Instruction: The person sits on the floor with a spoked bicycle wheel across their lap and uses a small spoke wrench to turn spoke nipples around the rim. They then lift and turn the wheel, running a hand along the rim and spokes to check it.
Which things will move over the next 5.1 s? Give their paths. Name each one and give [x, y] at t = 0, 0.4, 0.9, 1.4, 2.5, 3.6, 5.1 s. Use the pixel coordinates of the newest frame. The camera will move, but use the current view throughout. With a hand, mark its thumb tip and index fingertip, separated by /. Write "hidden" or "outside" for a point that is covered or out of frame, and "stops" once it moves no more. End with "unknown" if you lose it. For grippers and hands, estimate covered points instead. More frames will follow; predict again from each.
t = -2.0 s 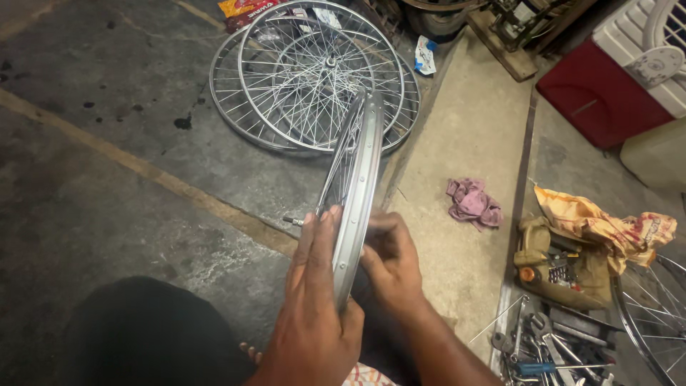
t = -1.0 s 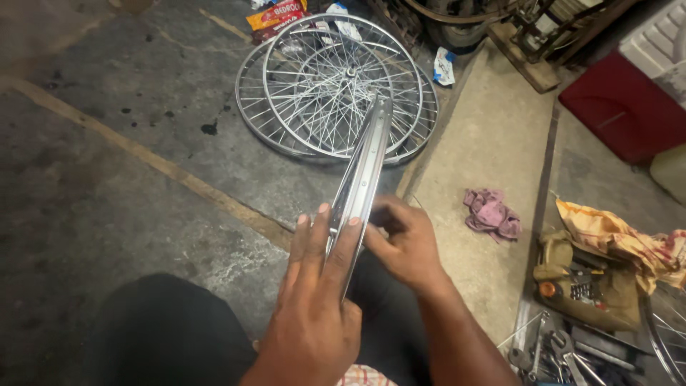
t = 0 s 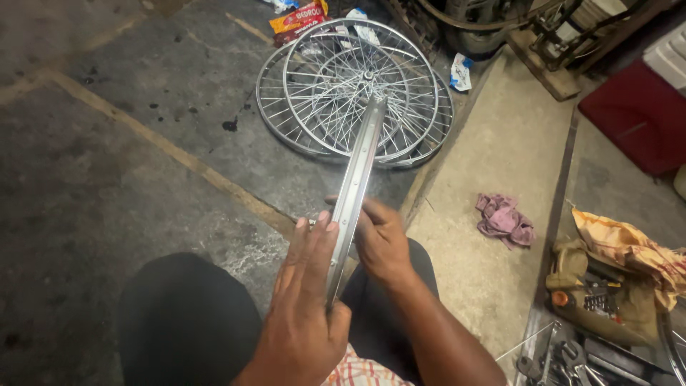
left hand: [330, 300]/[326, 225] [333, 300]/[336, 231] [332, 303]/[335, 234] [334, 300]/[338, 233] [330, 293]/[329, 216] [348, 303]/[330, 227] [345, 307]/[330, 242]
right hand: [352, 217]/[340, 209] [347, 242]/[357, 231] [350, 246]/[333, 205] [351, 241]/[355, 219] [342, 232]/[339, 205] [358, 240]/[370, 222] [349, 235]/[365, 227]

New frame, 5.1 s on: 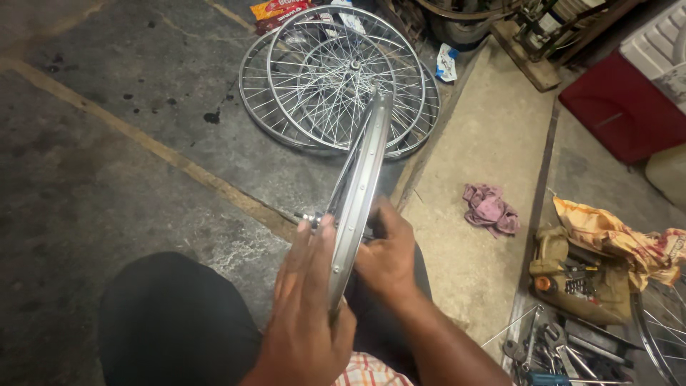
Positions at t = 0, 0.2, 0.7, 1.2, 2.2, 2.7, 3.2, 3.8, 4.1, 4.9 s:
silver spoked bicycle wheel: [353, 206] [349, 210] [333, 202] [339, 204] [344, 210] [339, 205] [332, 203] [324, 204] [327, 208] [330, 203]
left hand: [340, 302]/[324, 237] [329, 318]/[336, 261] [319, 290]/[321, 220] [318, 303]/[320, 240] [325, 319]/[310, 251] [320, 312]/[322, 243] [315, 303]/[320, 237] [309, 302]/[311, 237] [310, 311]/[307, 262] [319, 287]/[314, 223]
right hand: [341, 229]/[356, 220] [356, 221]/[359, 208] [331, 210]/[324, 202] [314, 237]/[311, 216] [317, 247]/[323, 227] [316, 240]/[329, 229] [320, 242]/[329, 223] [309, 244]/[314, 221] [324, 236]/[327, 218] [338, 234]/[344, 220]

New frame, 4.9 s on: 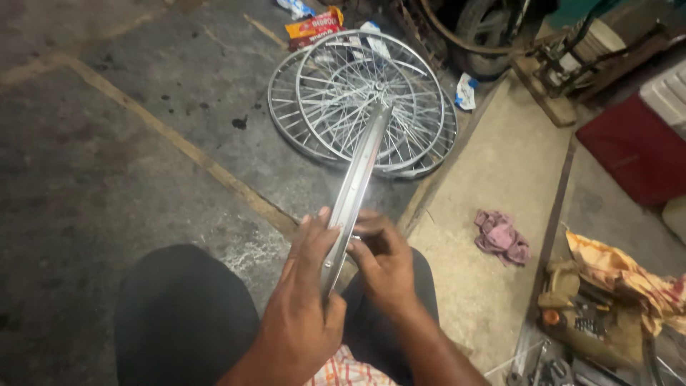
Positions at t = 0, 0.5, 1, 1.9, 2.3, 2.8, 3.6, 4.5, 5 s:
silver spoked bicycle wheel: [347, 212] [373, 217] [370, 217] [350, 216] [346, 214] [338, 208] [366, 214] [354, 212] [348, 213]
small metal spoke wrench: [356, 237] hidden hidden [361, 238] [360, 221] hidden hidden [363, 240] hidden
left hand: [328, 292]/[331, 229] [353, 311]/[344, 230] [350, 311]/[344, 232] [324, 302]/[318, 230] [315, 321]/[320, 273] [314, 288]/[318, 229] [341, 305]/[354, 244] [329, 297]/[343, 231] [320, 307]/[329, 248]
right hand: [350, 244]/[357, 231] [365, 257]/[361, 218] [357, 252]/[377, 239] [350, 255]/[335, 217] [353, 230]/[360, 215] [333, 223]/[326, 208] [342, 233]/[351, 217] [346, 233]/[358, 220] [344, 238]/[336, 230]

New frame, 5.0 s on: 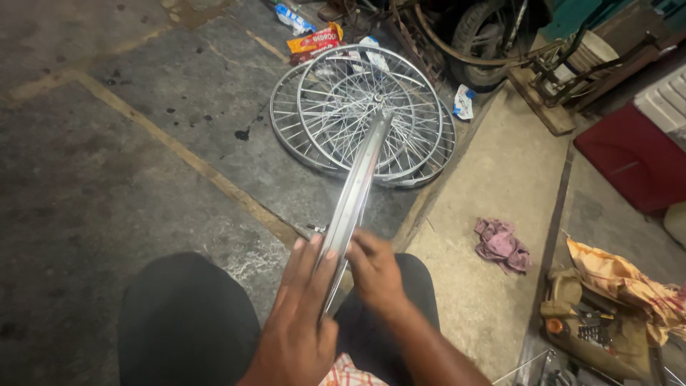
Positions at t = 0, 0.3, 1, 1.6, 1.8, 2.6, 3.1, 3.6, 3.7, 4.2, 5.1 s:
silver spoked bicycle wheel: [347, 220] [350, 219] [380, 231] [372, 227] [368, 224] [350, 227] [349, 222] [347, 221] [345, 221] [356, 220] [354, 220]
left hand: [320, 315]/[328, 255] [326, 303]/[325, 237] [354, 328]/[353, 256] [340, 315]/[363, 254] [337, 316]/[355, 252] [320, 326]/[325, 280] [317, 316]/[327, 260] [323, 306]/[331, 246] [323, 307]/[330, 247] [331, 309]/[338, 251] [328, 312]/[334, 246]
right hand: [344, 246]/[336, 238] [351, 256]/[360, 239] [364, 265]/[377, 249] [376, 272]/[376, 252] [356, 260]/[372, 245] [351, 249]/[354, 233] [337, 254]/[328, 246] [326, 253]/[336, 228] [318, 255]/[316, 232] [336, 250]/[353, 237] [346, 256]/[352, 240]

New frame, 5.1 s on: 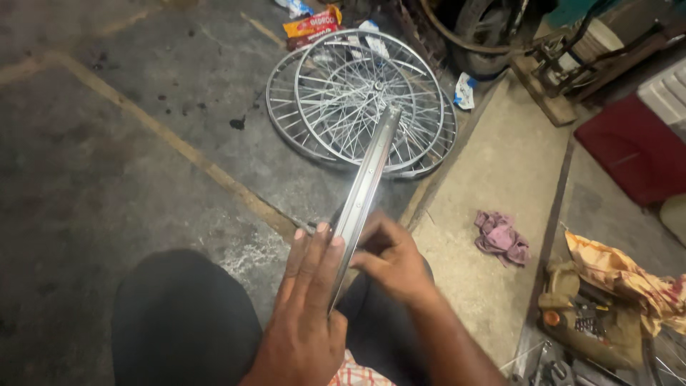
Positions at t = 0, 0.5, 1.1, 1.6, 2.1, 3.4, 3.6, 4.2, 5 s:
silver spoked bicycle wheel: [356, 214] [351, 216] [345, 216] [346, 218] [350, 219] [395, 230] [399, 234] [391, 225] [377, 222]
left hand: [329, 308]/[335, 242] [323, 304]/[338, 240] [321, 306]/[328, 244] [315, 320]/[329, 269] [323, 308]/[332, 242] [368, 319]/[367, 240] [371, 318]/[375, 244] [362, 316]/[361, 238] [350, 312]/[346, 234]
right hand: [346, 251]/[353, 234] [345, 263]/[327, 225] [340, 242]/[352, 228] [349, 257]/[349, 243] [337, 239]/[357, 217] [381, 258]/[396, 233] [385, 242]/[402, 244] [372, 234]/[390, 222] [368, 237]/[382, 229]

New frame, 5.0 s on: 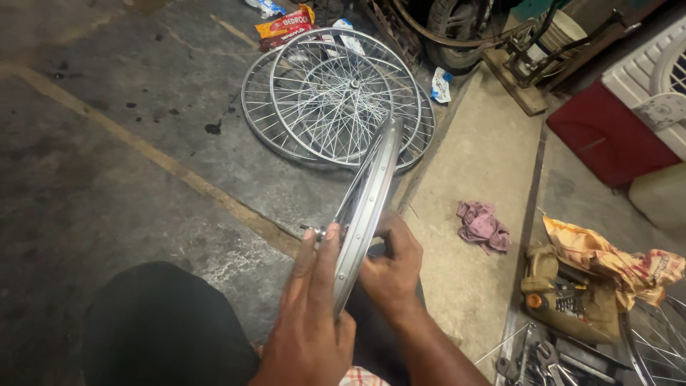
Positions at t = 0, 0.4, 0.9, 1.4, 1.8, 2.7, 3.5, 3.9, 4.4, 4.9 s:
silver spoked bicycle wheel: [359, 221] [339, 221] [336, 215] [337, 219] [346, 215] [338, 216] [333, 213] [332, 212] [324, 219] [330, 216]
left hand: [338, 314]/[328, 236] [312, 324]/[323, 262] [319, 293]/[316, 223] [322, 301]/[307, 228] [329, 303]/[314, 228] [318, 298]/[330, 229] [309, 297]/[319, 232] [312, 298]/[317, 229] [301, 319]/[307, 264] [312, 295]/[299, 229]
right hand: [352, 237]/[366, 227] [341, 260]/[345, 244] [337, 235]/[335, 213] [336, 250]/[345, 226] [324, 233]/[326, 215] [342, 246]/[343, 228] [333, 235]/[329, 217] [316, 235]/[333, 227] [325, 268]/[322, 254] [316, 235]/[337, 230]

